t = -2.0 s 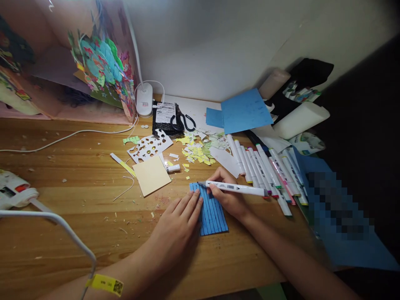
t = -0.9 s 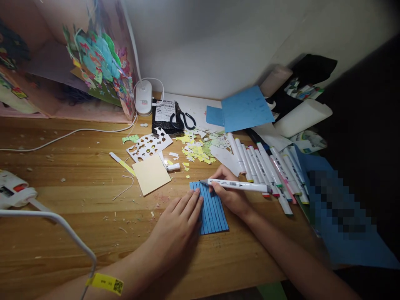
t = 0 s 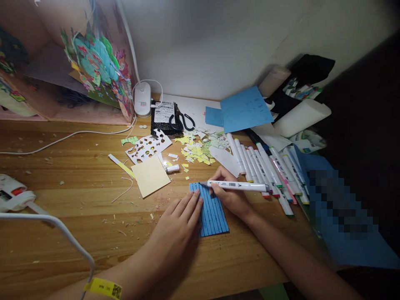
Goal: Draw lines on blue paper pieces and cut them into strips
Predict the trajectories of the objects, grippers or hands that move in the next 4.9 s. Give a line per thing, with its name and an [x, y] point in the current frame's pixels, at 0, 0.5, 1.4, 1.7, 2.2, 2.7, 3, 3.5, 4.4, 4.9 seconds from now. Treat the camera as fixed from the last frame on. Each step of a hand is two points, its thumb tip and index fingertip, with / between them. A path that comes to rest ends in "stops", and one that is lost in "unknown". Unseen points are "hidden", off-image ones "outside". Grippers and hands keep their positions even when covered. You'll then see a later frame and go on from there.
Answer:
white marker with gray tip: [234, 185] [239, 182] [242, 181] [241, 180] [241, 180] [245, 178] [244, 178] [246, 176] [247, 175] [249, 173]
right hand: [209, 182]/[214, 185] [213, 180]/[218, 183] [215, 178]/[221, 182] [215, 179]/[220, 182] [215, 179]/[220, 182] [220, 177]/[224, 181] [219, 178]/[224, 181] [222, 176]/[226, 179] [223, 175]/[228, 179] [225, 175]/[230, 179]

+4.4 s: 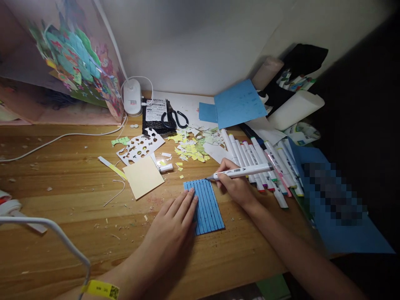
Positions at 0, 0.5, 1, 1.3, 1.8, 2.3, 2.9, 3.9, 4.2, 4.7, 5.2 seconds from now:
white marker with gray tip: [241, 172] [242, 169] [244, 169] [232, 186] [218, 186] [218, 192] [284, 146] [228, 192] [224, 189] stops
blue paper piece with many stripes: [206, 209] [205, 209] [206, 209] [205, 212] [203, 212] [205, 218] [251, 149] stops
pale yellow square card: [143, 177] [143, 177] [143, 177] [143, 177] [128, 171] [145, 176] [177, 215] [176, 205] stops
left hand: [193, 219]/[199, 199] [192, 219]/[200, 199] [194, 220]/[200, 199] [186, 218]/[201, 200] [157, 178]/[164, 165] [148, 178]/[140, 160] [177, 195]/[179, 190] [176, 190]/[182, 188] [176, 191]/[182, 188] [181, 197]/[184, 188] [181, 196]/[185, 188]
right hand: [217, 173]/[222, 176] [219, 172]/[224, 176] [220, 166]/[221, 167] [211, 180]/[208, 171] [210, 204]/[210, 181] [211, 204]/[210, 186] [270, 142]/[286, 136] [205, 188]/[196, 182] [202, 188]/[200, 185] stops

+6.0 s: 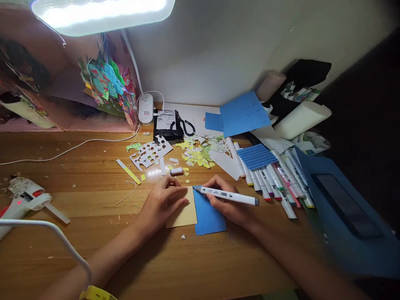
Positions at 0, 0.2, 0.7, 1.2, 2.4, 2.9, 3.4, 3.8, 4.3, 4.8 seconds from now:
white marker with gray tip: [227, 195] [228, 196] [229, 195] [230, 195] [232, 192] [232, 194] [232, 195] [233, 200] stops
pale yellow square card: [182, 208] [183, 208] [182, 208] [182, 208] [183, 214] [183, 217] [185, 223] stops
left hand: [186, 199]/[191, 190] [186, 199]/[190, 190] [186, 199]/[190, 190] [187, 199]/[190, 191] [187, 205]/[190, 197] [187, 209]/[188, 201] [190, 213]/[191, 205] stops
right hand: [206, 194]/[205, 190] [206, 194]/[205, 191] [208, 196]/[208, 194] [209, 199]/[209, 198] [212, 197]/[211, 198] [211, 198]/[209, 197] [210, 199]/[208, 197] [210, 204]/[209, 202] [210, 204]/[209, 202] [212, 209]/[210, 208]

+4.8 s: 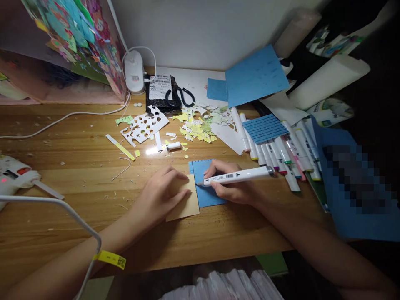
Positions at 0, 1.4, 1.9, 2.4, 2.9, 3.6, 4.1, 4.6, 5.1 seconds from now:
white marker with gray tip: [236, 176] [235, 182] [239, 163] [236, 163] [236, 164] [238, 164] [238, 168] [240, 162] [239, 161]
pale yellow square card: [183, 198] [183, 198] [185, 179] [185, 179] [185, 179] [185, 179] [186, 179] [187, 182] [186, 199]
left hand: [187, 189]/[188, 181] [188, 188]/[189, 180] [190, 175]/[190, 167] [190, 176]/[191, 166] [191, 176]/[191, 166] [191, 175]/[190, 165] [190, 176]/[190, 165] [191, 177]/[192, 168] [184, 182]/[188, 185]
right hand: [212, 184]/[209, 182] [215, 195]/[213, 195] [211, 163]/[212, 164] [210, 162]/[209, 161] [209, 163]/[209, 163] [210, 168]/[213, 170] [212, 176]/[213, 177] [213, 172]/[214, 174] [214, 167]/[210, 168]

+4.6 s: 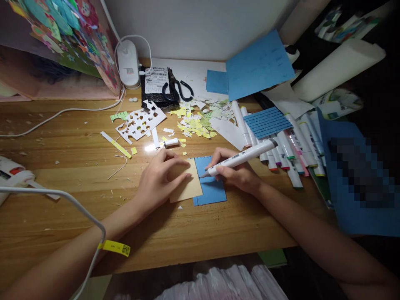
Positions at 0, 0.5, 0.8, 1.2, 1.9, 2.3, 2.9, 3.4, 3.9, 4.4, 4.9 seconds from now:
white marker with gray tip: [240, 158] [239, 158] [243, 162] [243, 165] [241, 167] [241, 167] [241, 167] [241, 166] [241, 166] [241, 169] [241, 170]
pale yellow square card: [185, 180] [184, 197] [185, 195] stops
left hand: [189, 175]/[190, 166] [181, 180]/[186, 183] [185, 180]/[189, 182] [191, 186]/[191, 180] stops
right hand: [212, 170]/[213, 171] [213, 165]/[209, 165] [213, 166]/[209, 164] [206, 169]/[218, 174] [204, 171]/[216, 176] [204, 173]/[216, 178] [204, 172]/[214, 176] [204, 169]/[214, 173] [204, 171]/[214, 175] [204, 177]/[214, 182] [204, 180]/[215, 184]

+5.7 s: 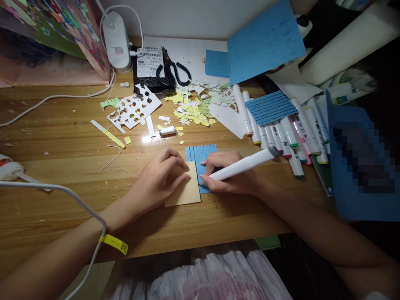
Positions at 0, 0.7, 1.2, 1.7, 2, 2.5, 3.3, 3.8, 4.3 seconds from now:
white marker with gray tip: [240, 167] [236, 170] [243, 152] [225, 153] [225, 159] [219, 166] [240, 166] [233, 154] [230, 156]
blue paper piece with tick marks: [201, 168] [201, 168] [201, 168] [206, 172] [205, 172] [203, 176] stops
pale yellow square card: [183, 183] [183, 184] [165, 171] [173, 178] [172, 179] [172, 176] [178, 175] stops
left hand: [187, 175]/[189, 169] [187, 175]/[188, 169] [172, 154]/[170, 154] [178, 161]/[178, 158] [176, 162]/[180, 157] [176, 160]/[180, 155] [180, 166]/[187, 157] stops
right hand: [201, 179]/[214, 182] [200, 187]/[215, 189] [219, 152]/[219, 134] [206, 160]/[218, 143] [203, 155]/[216, 146] [199, 162]/[208, 151] [208, 152]/[207, 144] [201, 155]/[203, 152] [200, 156]/[201, 153]

